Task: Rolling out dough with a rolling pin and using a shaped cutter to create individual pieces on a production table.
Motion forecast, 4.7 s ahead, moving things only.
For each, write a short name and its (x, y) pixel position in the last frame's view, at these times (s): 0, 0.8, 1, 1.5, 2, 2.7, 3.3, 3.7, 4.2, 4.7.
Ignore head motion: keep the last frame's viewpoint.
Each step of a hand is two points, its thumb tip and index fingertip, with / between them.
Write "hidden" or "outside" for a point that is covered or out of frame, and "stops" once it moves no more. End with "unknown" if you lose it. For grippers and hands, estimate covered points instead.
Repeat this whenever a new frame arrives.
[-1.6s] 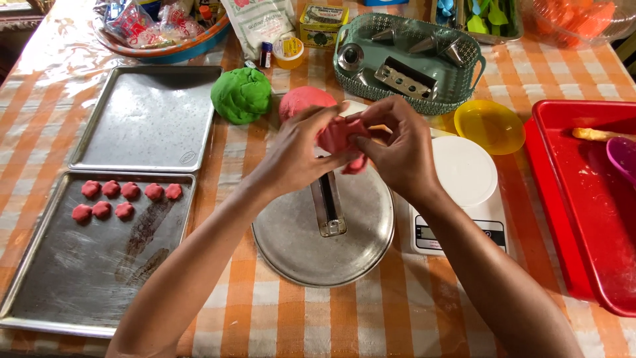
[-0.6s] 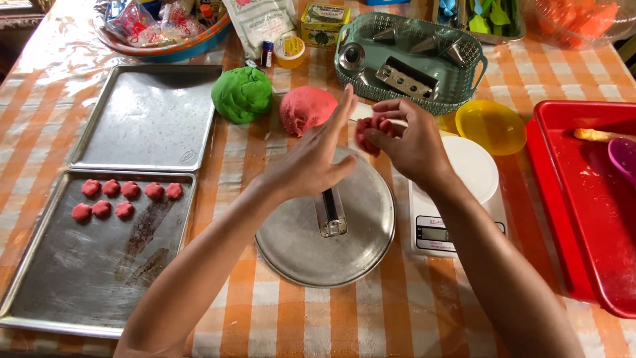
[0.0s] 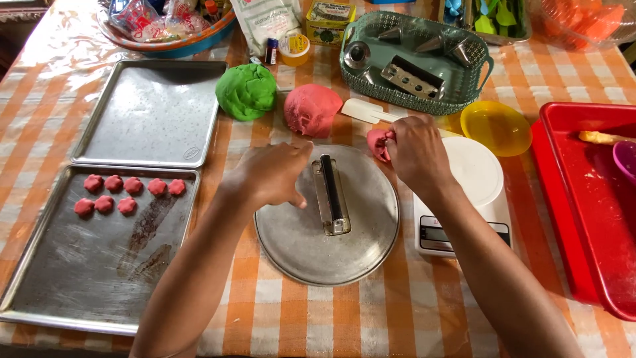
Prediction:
metal cutter with black handle: (331, 194) (325, 194) (324, 194) (325, 194) (324, 194) (323, 194) (323, 194) (325, 192) (332, 183) (352, 191)
left hand: (302, 205)/(310, 145) (294, 184)/(293, 182) (295, 177)/(294, 180) (295, 173)/(295, 180) (296, 174)/(299, 174) (297, 173)/(297, 178) (296, 172)/(300, 175) (296, 175)/(308, 166) (295, 171)/(304, 170) (299, 190)/(294, 187)
right hand: (391, 142)/(391, 136) (323, 190)/(326, 158) (324, 191)/(324, 156) (323, 188)/(330, 184) (321, 188)/(329, 181) (320, 187)/(328, 181) (319, 187)/(328, 181) (322, 183)/(330, 178) (337, 171)/(342, 167) (348, 183)/(361, 178)

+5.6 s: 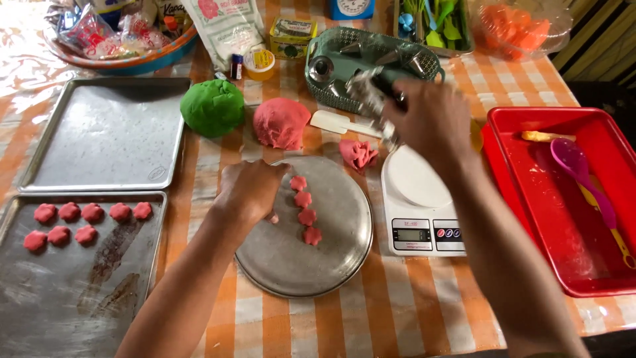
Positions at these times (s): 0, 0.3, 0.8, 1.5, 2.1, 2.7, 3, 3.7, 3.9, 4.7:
metal cutter with black handle: (376, 97) (405, 51) (390, 73) (397, 80) stops
pink flower-shaped dough piece: (298, 183) (298, 183) (298, 183) (298, 183) (295, 183) (295, 173) (300, 157) (296, 153) (266, 155) (108, 235)
left hand: (272, 221)/(284, 172) (263, 219)/(277, 181) (258, 206)/(283, 177) (270, 185)/(270, 195) (272, 186)/(269, 198) (281, 204)/(270, 190) (300, 161)/(295, 147) (300, 147)/(295, 146) (265, 152)/(265, 146) (112, 232)/(112, 230)
right hand: (381, 108)/(395, 109) (418, 53)/(423, 40) (397, 78)/(405, 77) (315, 182)/(304, 175) (305, 185)/(299, 181) (298, 172)/(300, 160) (307, 158)/(312, 148) (302, 164)/(303, 150) (290, 166)/(289, 161) (230, 215)/(224, 213)

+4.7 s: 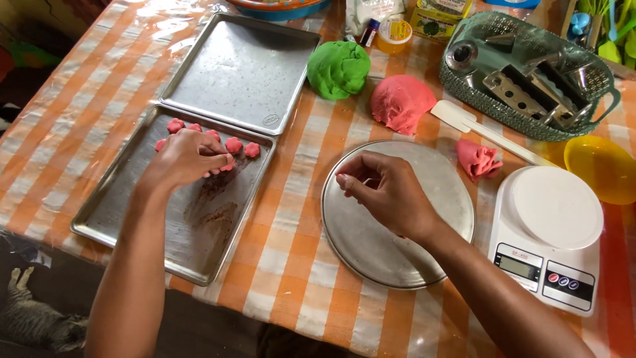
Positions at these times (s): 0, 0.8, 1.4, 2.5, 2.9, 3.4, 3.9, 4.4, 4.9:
pink flower-shaped dough piece: (405, 188) (405, 188) (405, 187) (397, 157) (258, 159) (246, 168) stops
left hand: (229, 161)/(228, 159) (349, 166)/(356, 166) (382, 180)/(394, 172) (397, 157)/(396, 154) (254, 158)/(253, 157) (243, 168)/(239, 164) (312, 134)/(328, 132) (381, 148)/(401, 160) (363, 133)/(397, 158)
right hand: (344, 181)/(337, 177) (436, 180)/(432, 173) (413, 193)/(409, 182) (443, 154)/(426, 163) (429, 166)/(420, 167) (430, 170)/(419, 166) (428, 184)/(424, 177) (407, 217)/(411, 214) (405, 208)/(406, 199)

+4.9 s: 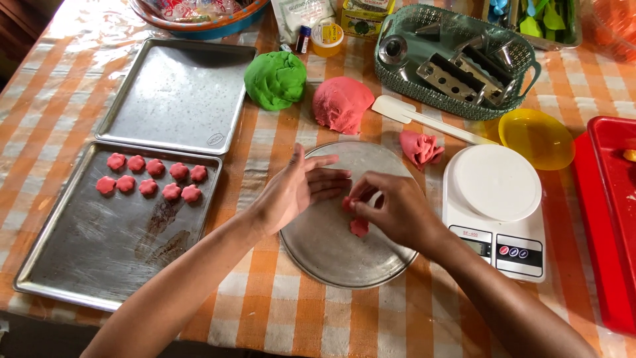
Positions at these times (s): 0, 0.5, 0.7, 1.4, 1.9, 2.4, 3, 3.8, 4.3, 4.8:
pink flower-shaped dough piece: (350, 204) (352, 180) (337, 177) (177, 222) stops
pink flower-shaped dough piece: (359, 227) (359, 227) (359, 227) (359, 227) (359, 227) (359, 227) (358, 226) (358, 225) (352, 186) (285, 187)
left hand: (294, 144)/(339, 161) (290, 141)/(342, 162) (285, 138)/(332, 155) (175, 217)/(175, 206) (176, 218)/(179, 207) (285, 159)/(316, 161) (294, 141)/(346, 160) (302, 144)/(347, 161) (299, 145)/(352, 168) (263, 163)/(289, 163)
right hand: (351, 209)/(351, 200) (357, 174)/(354, 168) (368, 168)/(365, 159) (363, 176)/(358, 171) (364, 176)/(360, 170) (365, 209)/(367, 207) (355, 233)/(362, 221) (354, 234)/(346, 216) (354, 187)/(360, 178) (359, 176)/(365, 173)

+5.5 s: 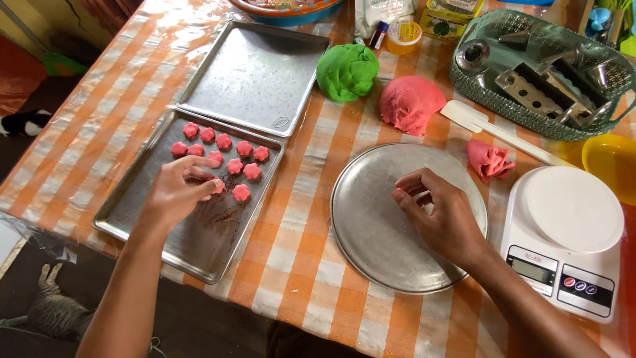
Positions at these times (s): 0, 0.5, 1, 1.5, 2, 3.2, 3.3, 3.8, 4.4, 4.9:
small pink dough scrap: (489, 160) (489, 160) (489, 160) (489, 160) (489, 160) (489, 160) (489, 160) (489, 160) (478, 150) (558, 127)
left hand: (221, 186)/(216, 163) (223, 179)/(223, 162) (364, 227)/(378, 175) (384, 250)/(395, 185) (428, 182)/(423, 149) (584, 338)/(581, 279) (589, 342)/(592, 283) (580, 322)/(570, 275) (471, 210)/(468, 191) (578, 320)/(571, 281)
right hand: (398, 192)/(399, 187) (407, 189)/(410, 182) (419, 242)/(432, 182) (438, 264)/(438, 195) (511, 160)/(508, 147) (558, 153)/(559, 127) (564, 152)/(563, 125) (560, 151)/(561, 127) (482, 181)/(471, 167) (552, 148)/(548, 121)

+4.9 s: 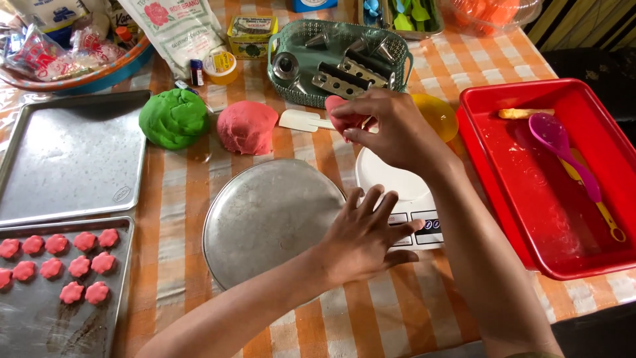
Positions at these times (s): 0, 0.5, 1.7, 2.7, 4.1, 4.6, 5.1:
small pink dough scrap: (345, 114) (377, 118) (429, 161) (423, 164) (413, 161) stops
left hand: (421, 261)/(411, 230) (416, 250)/(401, 217) (356, 182)/(345, 183) (352, 183)/(347, 180) (352, 181)/(347, 179) (353, 181)/(348, 178) (250, 135)/(224, 141)
right hand: (347, 133)/(333, 113) (372, 132)/(362, 109) (412, 157)/(414, 146) (409, 158)/(411, 145) (415, 139)/(421, 112) (415, 139)/(419, 116) (350, 139)/(348, 138)

